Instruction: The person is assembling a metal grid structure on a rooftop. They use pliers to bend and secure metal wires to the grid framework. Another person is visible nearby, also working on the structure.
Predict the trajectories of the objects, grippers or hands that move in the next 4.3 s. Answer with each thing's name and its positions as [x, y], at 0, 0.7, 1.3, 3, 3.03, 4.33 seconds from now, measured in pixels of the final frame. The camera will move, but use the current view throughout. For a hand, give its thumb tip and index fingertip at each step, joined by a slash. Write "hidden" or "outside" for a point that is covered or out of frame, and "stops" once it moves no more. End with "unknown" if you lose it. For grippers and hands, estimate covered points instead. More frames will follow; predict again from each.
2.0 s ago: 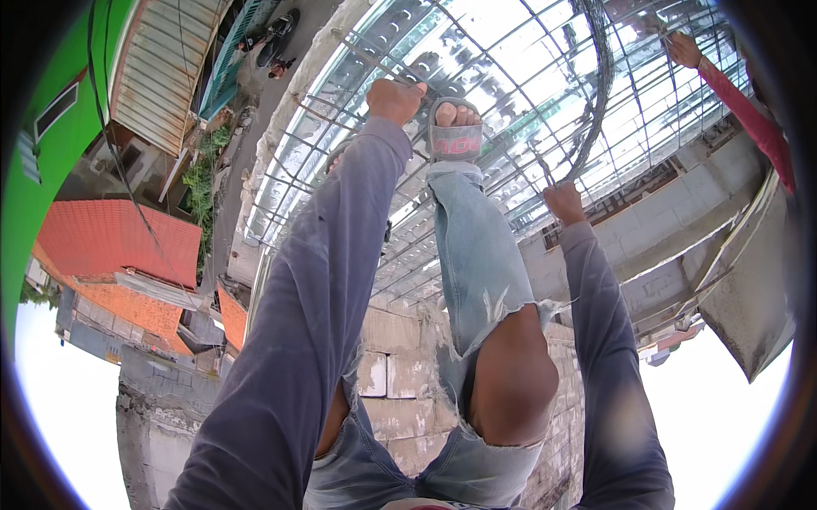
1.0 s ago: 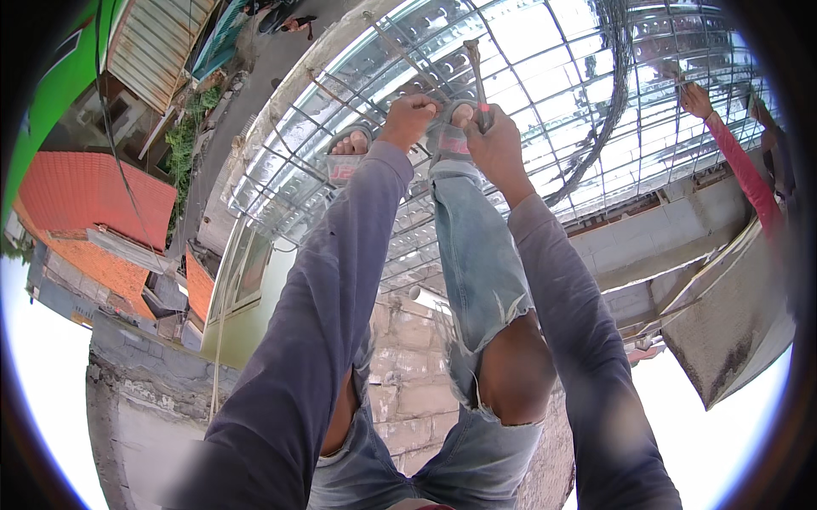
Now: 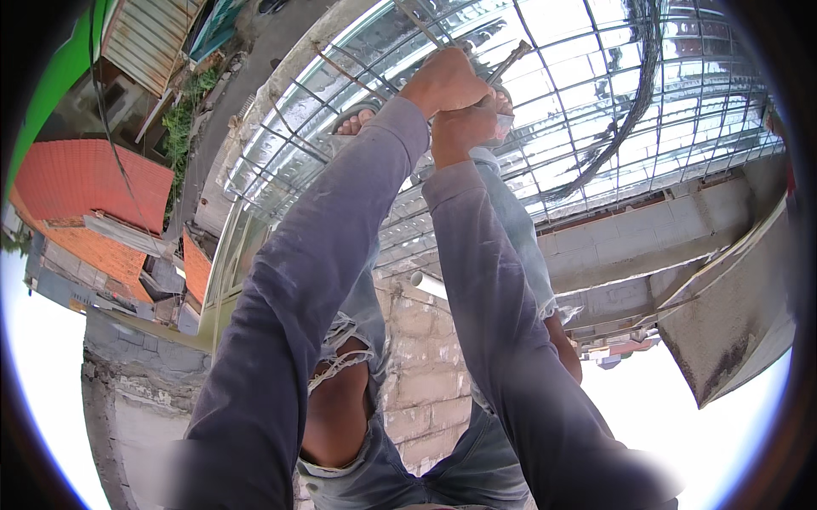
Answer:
steel tying pliers with red-banded handles: [497, 74] [447, 141] [437, 130] [467, 150] [469, 146] [455, 127]
left hand: [475, 89]/[457, 82] [452, 75]/[457, 81] [434, 66]/[442, 73] [486, 109]/[467, 132] [479, 98]/[460, 119] [450, 59]/[434, 66]
right hand: [451, 84]/[470, 90] [446, 152]/[442, 137] [431, 145]/[432, 125] [460, 131]/[456, 138] [457, 135]/[455, 141] [437, 133]/[429, 136]

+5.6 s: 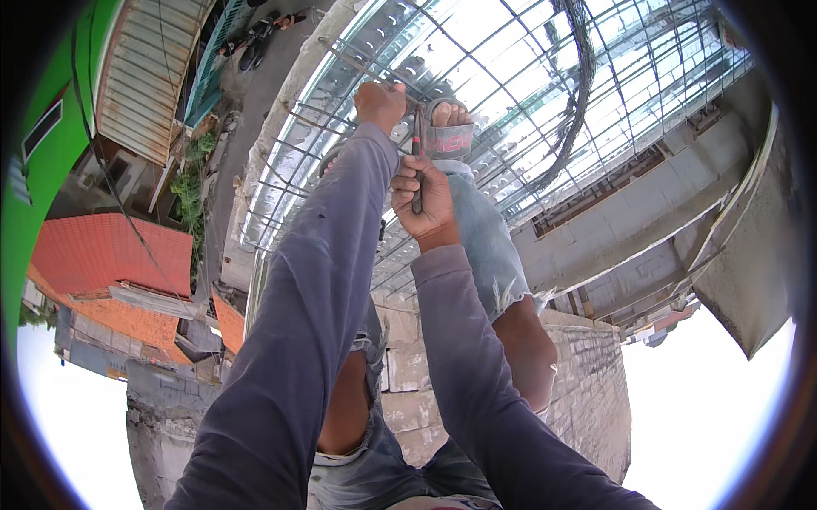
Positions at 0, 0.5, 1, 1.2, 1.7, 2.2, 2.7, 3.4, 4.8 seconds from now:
steel tying pliers with red-banded handles: [417, 143] [426, 146] [412, 160] [426, 172] [425, 170] [431, 171] [421, 166] [423, 152] hidden
left hand: [403, 88]/[393, 100] [403, 86]/[394, 99] [426, 122]/[424, 143] [435, 140]/[433, 154] [434, 132]/[437, 140] [434, 128]/[438, 140] [443, 136]/[434, 150] [446, 118]/[449, 139] [448, 141]/[442, 152]
right hand: [408, 156]/[410, 161] [419, 164]/[422, 180] [410, 154]/[404, 157] [409, 190]/[409, 189] [442, 232]/[430, 231] [445, 270]/[453, 266] [399, 182]/[409, 184] [414, 166]/[408, 165] [406, 176]/[416, 183]

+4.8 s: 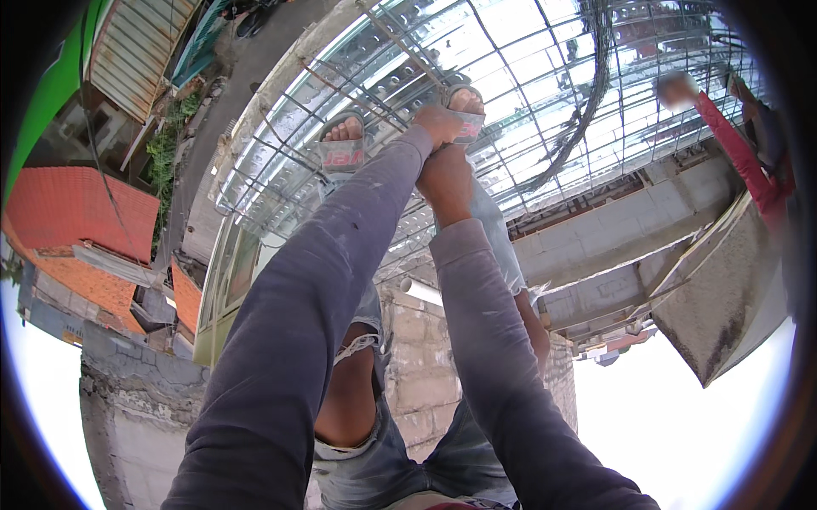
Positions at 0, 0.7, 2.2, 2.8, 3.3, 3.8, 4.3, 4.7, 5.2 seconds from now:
steel tying pliers with red-banded handles: hidden [442, 136] [428, 147] [433, 154] [440, 156] [423, 187] [412, 209] [393, 236] [384, 286]
left hand: [459, 128]/[450, 137] [463, 111]/[452, 125] [458, 120]/[446, 129] [456, 127]/[440, 130] [437, 134]/[443, 138] [419, 168]/[421, 160] [409, 215]/[407, 203] [390, 222]/[384, 213] [380, 277]/[375, 265]
right hand: [415, 153]/[422, 162] [420, 153]/[414, 157] [413, 148]/[404, 158] [435, 156]/[413, 159] [432, 181]/[416, 182] [412, 218]/[408, 216] [401, 247]/[393, 240] [388, 279]/[385, 250] [374, 305]/[372, 304]

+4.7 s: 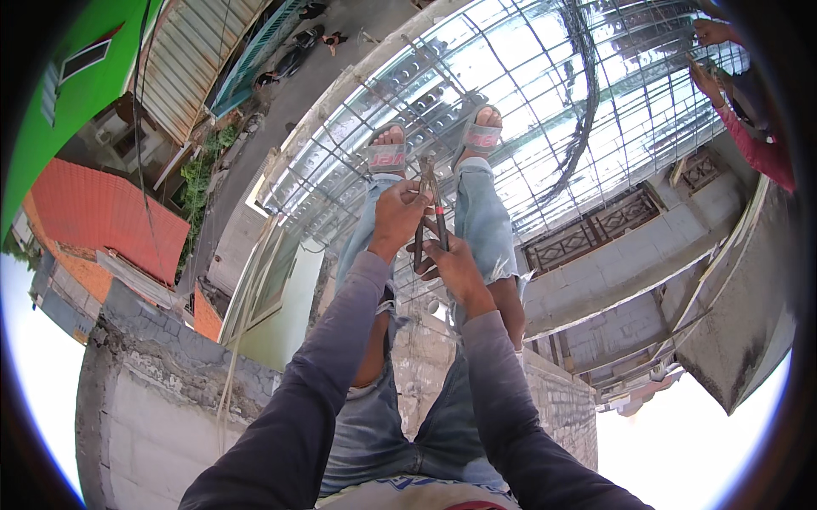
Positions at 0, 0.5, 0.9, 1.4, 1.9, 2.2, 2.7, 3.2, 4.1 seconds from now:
steel tying pliers with red-banded handles: [430, 210] [421, 256] [429, 263] [456, 247] [412, 203] [503, 165] [529, 150] stops
short piece of thin tie wire: hidden hidden [439, 245] [460, 249] [572, 278] [590, 272] [500, 168] [477, 123] [440, 59]
left hand: [428, 195]/[423, 191] [418, 243]/[414, 236] [436, 248]/[437, 239] [452, 232]/[452, 224] [407, 189]/[411, 179] [501, 153]/[497, 148] [500, 142]/[505, 150] [410, 97]/[411, 99] [433, 58]/[429, 54]
right hand: [425, 241]/[422, 223] [412, 265]/[409, 269] [451, 251]/[439, 249] [468, 250]/[461, 252] [593, 263]/[590, 262] [610, 267]/[603, 263] [506, 187]/[499, 185] [495, 78]/[500, 72] [448, 66]/[448, 68]

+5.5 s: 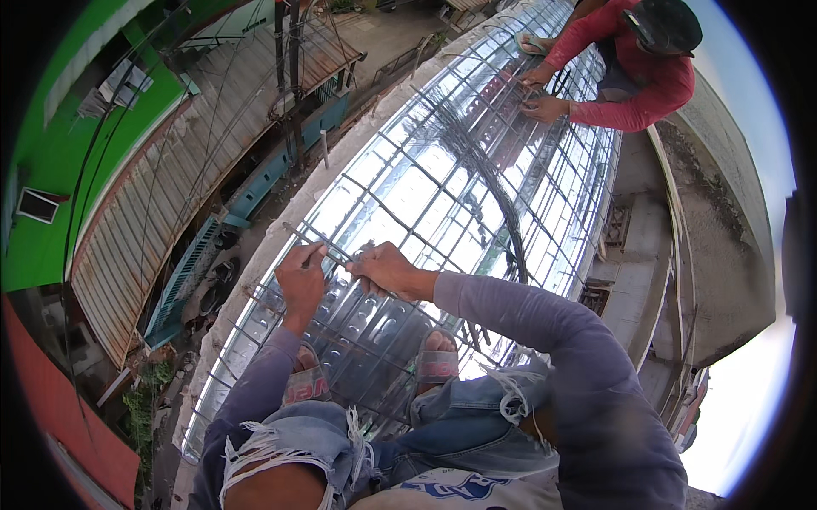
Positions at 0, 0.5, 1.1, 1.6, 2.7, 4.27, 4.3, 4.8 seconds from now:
steel tying pliers with red-banded handles: [474, 330] [474, 330] [493, 300] [453, 209] [308, 234] [341, 239] [336, 236] [366, 223]
left hand: [322, 249]/[321, 244] [321, 248]/[320, 243] [325, 247]/[323, 242] [341, 244]/[306, 233] [349, 259]/[357, 262] [361, 246]/[350, 223] [367, 246]/[355, 221] [388, 242]/[380, 233]
right hand: [352, 267]/[363, 278] [489, 282]/[494, 284] [505, 320]/[502, 327] [466, 219]/[471, 222] [338, 210]/[334, 197] [403, 238]/[412, 228] [401, 237]/[408, 229] [414, 214]/[446, 210]

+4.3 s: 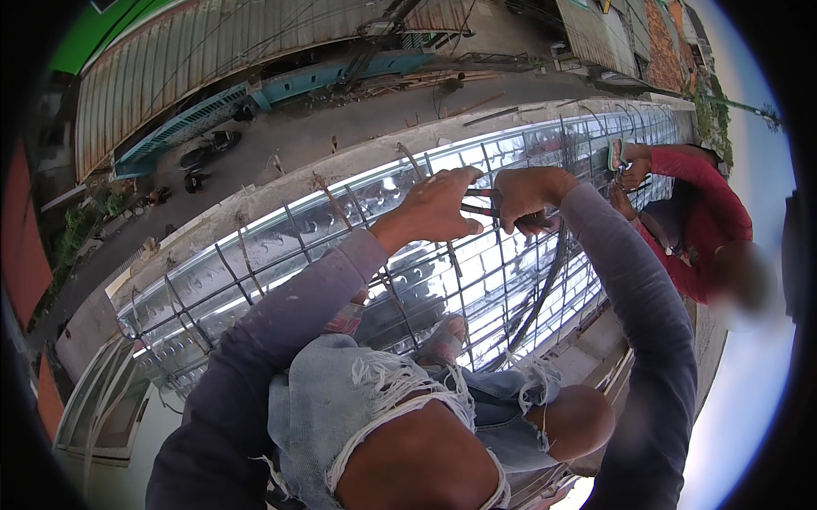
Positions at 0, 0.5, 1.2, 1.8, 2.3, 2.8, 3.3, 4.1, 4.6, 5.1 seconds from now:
steel tying pliers with red-banded handles: [477, 200] [496, 205] hidden hidden [511, 201] [503, 195] [505, 203] [495, 229] [471, 215] [469, 210]
left hand: [486, 223]/[482, 195] [491, 229]/[482, 215] [500, 211]/[490, 204] [507, 202]/[492, 194] [514, 217]/[497, 205] [505, 208]/[497, 196] [507, 217]/[496, 199] [496, 242]/[493, 215] [464, 204]/[472, 210] [463, 211]/[465, 215]
right hand: [514, 234]/[520, 231] [564, 234]/[583, 247] [516, 199]/[504, 164] [523, 190]/[515, 164] [523, 207]/[528, 196] [530, 213]/[536, 208] [522, 214]/[525, 208] [517, 242]/[514, 234] [519, 237]/[495, 207] [510, 224]/[513, 217]

